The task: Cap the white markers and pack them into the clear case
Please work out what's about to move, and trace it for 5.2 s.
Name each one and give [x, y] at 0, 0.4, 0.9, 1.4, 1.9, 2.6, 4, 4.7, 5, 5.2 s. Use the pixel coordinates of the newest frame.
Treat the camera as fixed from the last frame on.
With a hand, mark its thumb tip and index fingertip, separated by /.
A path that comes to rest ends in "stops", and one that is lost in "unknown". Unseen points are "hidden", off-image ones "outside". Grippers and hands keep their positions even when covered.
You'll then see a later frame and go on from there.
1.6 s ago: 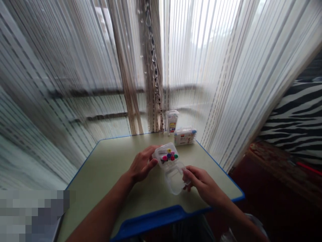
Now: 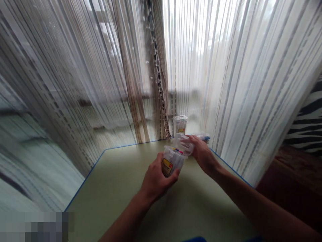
clear plastic marker case with hinged lid: [172, 163] [173, 171] [175, 177] [179, 182] [181, 182] [181, 183] [181, 188] stops
left hand: [179, 170]/[170, 157] [186, 173]/[172, 157] [184, 172]/[165, 147] [186, 174]/[170, 150] [189, 178]/[171, 150] [189, 179]/[172, 149] [176, 163]/[173, 155] [176, 164]/[173, 154] [178, 164]/[173, 154] [179, 166]/[174, 154]
right hand: [188, 136]/[182, 138] [182, 148]/[176, 144] [180, 160]/[175, 147] [183, 163]/[177, 152] [181, 171]/[178, 150] [183, 173]/[180, 158] [178, 164]/[174, 156] [179, 165]/[174, 156] [179, 167]/[174, 155] [181, 167]/[175, 155]

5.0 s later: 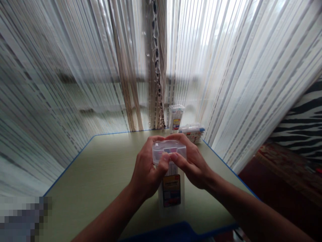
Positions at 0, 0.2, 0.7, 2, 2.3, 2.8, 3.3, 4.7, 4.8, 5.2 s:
left hand: [168, 152]/[165, 142] [170, 154]/[166, 142] [167, 156]/[165, 141] [169, 156]/[165, 141] [171, 162]/[166, 139] [171, 162]/[167, 139] [169, 153]/[167, 144] [171, 158]/[167, 139] stops
right hand: [170, 155]/[166, 143] [172, 155]/[167, 143] [172, 161]/[167, 143] [171, 159]/[167, 144] [170, 163]/[167, 143] [172, 166]/[168, 143] [171, 155]/[168, 145] [171, 161]/[168, 145] stops

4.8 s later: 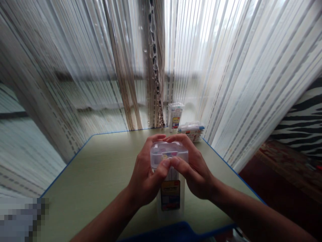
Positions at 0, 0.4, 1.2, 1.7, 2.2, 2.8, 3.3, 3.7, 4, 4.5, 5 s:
clear plastic marker case with hinged lid: [170, 182] [170, 181] [162, 176] [157, 167] [163, 152] [160, 146] [163, 145] [158, 146] [158, 145] [159, 147] [159, 150]
left hand: [170, 158]/[166, 139] [169, 157]/[166, 139] [158, 148]/[156, 134] [143, 139]/[147, 132] [162, 156]/[163, 144] [160, 150]/[158, 140] [164, 151]/[158, 140] [161, 151]/[162, 143] [164, 156]/[158, 140] [165, 158]/[159, 141] [161, 159]/[162, 142]
right hand: [171, 161]/[168, 145] [171, 160]/[168, 146] [168, 164]/[166, 136] [163, 171]/[157, 156] [168, 153]/[163, 144] [163, 164]/[163, 140] [160, 166]/[165, 144] [162, 168]/[162, 145] [161, 167]/[162, 144] [162, 169]/[159, 147] [165, 169]/[157, 149]

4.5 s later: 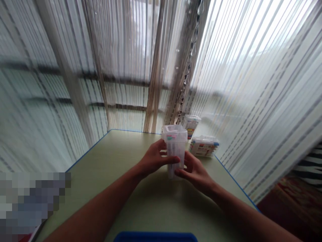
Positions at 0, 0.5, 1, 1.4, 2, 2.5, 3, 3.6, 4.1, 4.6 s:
clear plastic marker case with hinged lid: [176, 152] [175, 154] [175, 155] [173, 152] [176, 151] [180, 152] [183, 152] [183, 157] [181, 164] [177, 155]
left hand: [182, 162]/[176, 146] [179, 162]/[179, 147] [175, 157]/[178, 149] [177, 155]/[175, 145] [181, 165]/[176, 143] [182, 162]/[177, 146] [180, 155]/[180, 143] [178, 152]/[183, 147] [179, 160]/[185, 154] [179, 155]/[178, 145]
right hand: [176, 172]/[174, 152] [180, 172]/[173, 153] [184, 173]/[172, 156] [182, 171]/[172, 156] [177, 176]/[174, 156] [179, 173]/[175, 154] [183, 169]/[178, 156] [189, 174]/[181, 163] [189, 176]/[174, 166] [180, 176]/[172, 156]

